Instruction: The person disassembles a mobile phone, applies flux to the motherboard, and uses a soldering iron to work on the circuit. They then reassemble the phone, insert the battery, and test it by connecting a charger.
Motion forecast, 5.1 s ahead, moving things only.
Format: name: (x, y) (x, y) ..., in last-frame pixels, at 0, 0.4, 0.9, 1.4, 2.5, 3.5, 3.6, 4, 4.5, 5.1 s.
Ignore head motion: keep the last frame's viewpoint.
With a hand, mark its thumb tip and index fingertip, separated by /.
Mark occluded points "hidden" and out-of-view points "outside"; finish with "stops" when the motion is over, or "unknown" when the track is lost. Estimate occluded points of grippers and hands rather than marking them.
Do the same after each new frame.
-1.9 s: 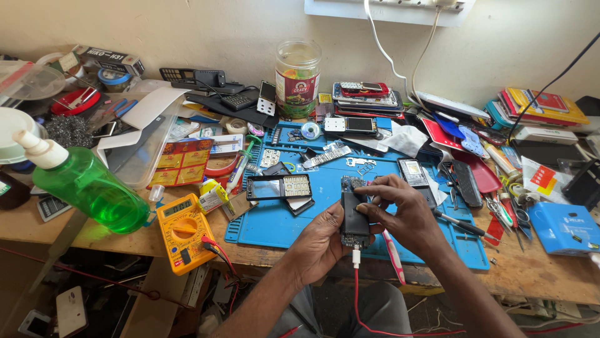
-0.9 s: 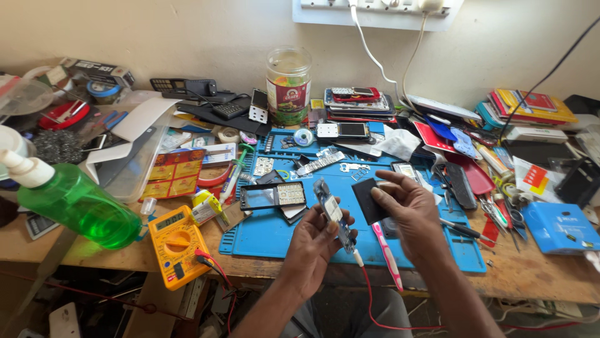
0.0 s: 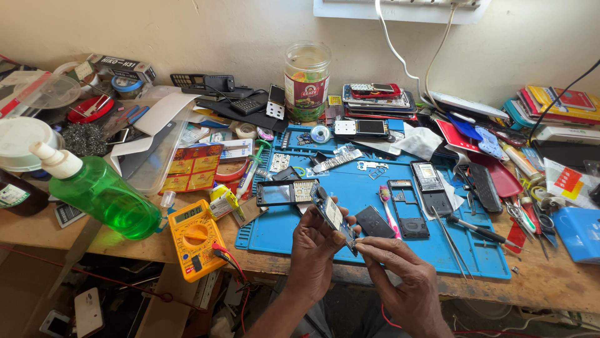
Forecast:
phone motherboard with screen: (334, 217) (335, 217) (335, 211) (337, 207) (340, 216) (347, 222) (347, 223) (348, 223) (348, 224) (349, 218)
black phone battery: (374, 223) (374, 223) (373, 225) (368, 219) (372, 218) (347, 223) (347, 224) (348, 225) (349, 224) (349, 220)
red charging cable with white plug: (383, 313) (383, 310) (372, 299) (375, 295) (370, 307) (367, 308) (367, 308) (368, 307) (367, 308) (364, 289)
left hand: (343, 236)/(335, 202) (342, 235)/(337, 203) (324, 217)/(340, 201) (327, 212)/(344, 203) (319, 212)/(345, 205) (333, 215)/(356, 212) (335, 217)/(356, 213) (337, 220)/(357, 215) (339, 219)/(357, 217) (344, 222)/(358, 210)
right hand: (367, 261)/(360, 244) (366, 262)/(358, 246) (384, 231)/(385, 208) (342, 234)/(355, 207) (372, 228)/(375, 196) (349, 218)/(343, 199) (351, 220)/(343, 201) (350, 220)/(342, 202) (351, 229)/(343, 203) (358, 236)/(349, 200)

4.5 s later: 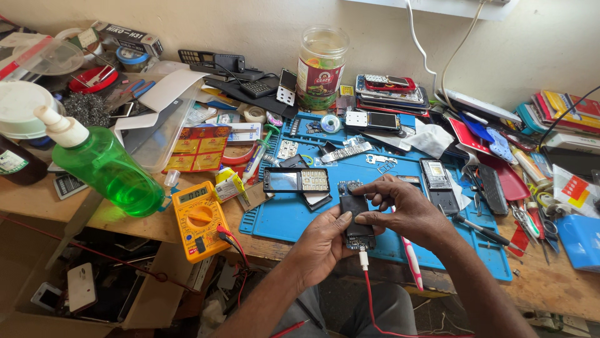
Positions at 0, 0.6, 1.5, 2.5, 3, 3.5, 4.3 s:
phone motherboard with screen: (355, 216) (357, 210) (404, 160) (401, 130) stops
red charging cable with white plug: (369, 300) (368, 281) (396, 243) (390, 190) stops
left hand: (347, 210)/(365, 210) (352, 214)/(366, 202) (405, 176)/(405, 155) (404, 137)/(403, 128) (403, 140)/(400, 131) (403, 140)/(397, 114) (402, 141)/(400, 111)
right hand: (359, 221)/(351, 195) (365, 229)/(358, 191) (408, 182)/(407, 158) (408, 147)/(401, 136) (407, 150)/(402, 141) (409, 150)/(405, 138) (410, 149)/(415, 123)

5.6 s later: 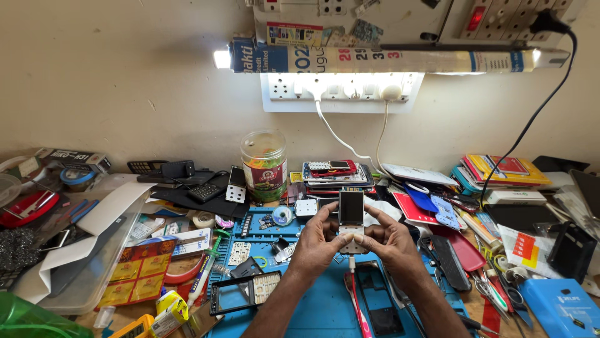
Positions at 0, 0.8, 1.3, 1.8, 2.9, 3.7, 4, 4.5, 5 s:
phone motherboard with screen: (352, 221) (351, 221) (352, 222) (331, 238) (345, 227) (332, 238) (331, 240) (348, 221) (348, 222)
red charging cable with white plug: (355, 293) (353, 284) (353, 284) (343, 304) (350, 303) (347, 307) (351, 314) (354, 305) (355, 308)
left hand: (351, 236)/(343, 203) (349, 235)/(342, 203) (349, 236)/(342, 203) (321, 205)/(325, 200) (347, 225)/(344, 204) (332, 213)/(334, 210) (330, 214)/(332, 211) (347, 236)/(344, 208) (348, 236)/(343, 206)
right hand: (357, 239)/(361, 207) (357, 240)/(362, 209) (357, 240)/(362, 210) (338, 256)/(337, 223) (348, 245)/(351, 212) (339, 256)/(339, 221) (340, 257)/(338, 223) (353, 240)/(356, 207) (354, 242)/(356, 209)

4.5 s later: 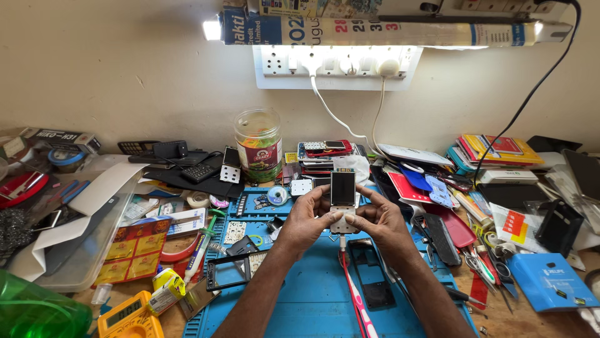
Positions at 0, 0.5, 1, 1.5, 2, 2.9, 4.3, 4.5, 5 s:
phone motherboard with screen: (343, 200) (343, 201) (338, 201) (340, 202) (333, 201) (324, 198) (314, 183) stops
red charging cable with white plug: (348, 280) (349, 283) (348, 278) (347, 273) (342, 277) (333, 268) (355, 273) stops
left hand: (342, 214)/(339, 187) (343, 215)/(338, 185) (338, 212)/(332, 189) (339, 212)/(335, 189) (330, 216)/(327, 189) (311, 208)/(311, 183) (318, 192)/(302, 170) stops
right hand: (348, 219)/(352, 187) (349, 220)/(352, 188) (345, 220)/(350, 191) (345, 221)/(345, 198) (342, 221)/(340, 203) (338, 220)/(340, 187) (332, 223)/(330, 234) stops

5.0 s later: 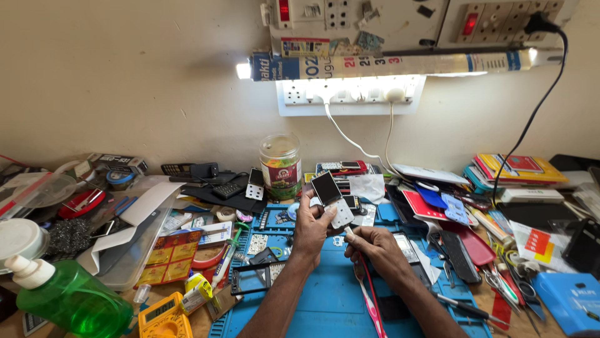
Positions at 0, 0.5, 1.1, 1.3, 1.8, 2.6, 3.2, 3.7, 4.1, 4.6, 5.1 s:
phone motherboard with screen: (331, 199) (332, 199) (334, 200) (333, 201) (320, 193) (348, 208) (316, 248) outside (332, 335) (325, 335) (324, 336)
red charging cable with white plug: (369, 282) (368, 278) (370, 282) (369, 280) (369, 281) (393, 301) outside outside stops
pink and white toothbrush: (369, 305) (369, 305) (369, 305) (369, 305) (369, 305) (369, 305) (369, 305) outside outside (419, 272) (418, 269)
left hand: (334, 208)/(321, 190) (334, 208)/(322, 190) (335, 208)/(322, 190) (335, 209)/(323, 190) (322, 202)/(309, 185) (353, 214)/(338, 192) (285, 251)/(288, 230) (276, 320)/(275, 304) outside/(317, 325) outside/(315, 332) outside/(319, 336)
right hand: (349, 235)/(347, 249) (349, 234)/(347, 249) (349, 235)/(347, 248) (349, 235)/(348, 249) (348, 237)/(348, 252) (367, 223)/(365, 218) (367, 256)/(363, 246) outside outside (429, 289)/(436, 277) (459, 334)/(458, 309)

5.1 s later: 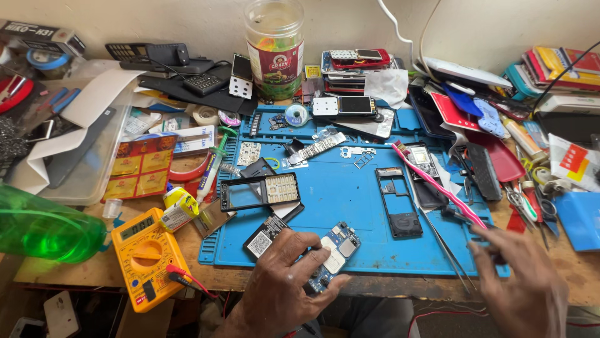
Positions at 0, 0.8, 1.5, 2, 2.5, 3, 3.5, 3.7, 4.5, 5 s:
phone motherboard with screen: (332, 255) (339, 258) (344, 253) (331, 251) (328, 238) (326, 236) (328, 235) (335, 244) (338, 248) (341, 248)
left hand: (342, 284)/(326, 256) (354, 282)/(332, 259) (366, 275)/(339, 256) (320, 270)/(321, 265) (314, 249)/(317, 243) (310, 240)/(312, 237) (310, 236)/(312, 236) (326, 256)/(314, 242) (350, 281)/(324, 251) (353, 281)/(331, 249)
right hand: (473, 250)/(479, 228) (456, 270)/(465, 267) (462, 279)/(470, 277) (471, 258)/(481, 248) (572, 192)/(571, 184) (547, 180)/(541, 168) (515, 149)/(513, 138) (511, 150)/(511, 138) (467, 188)/(473, 173) (447, 215)/(446, 197)

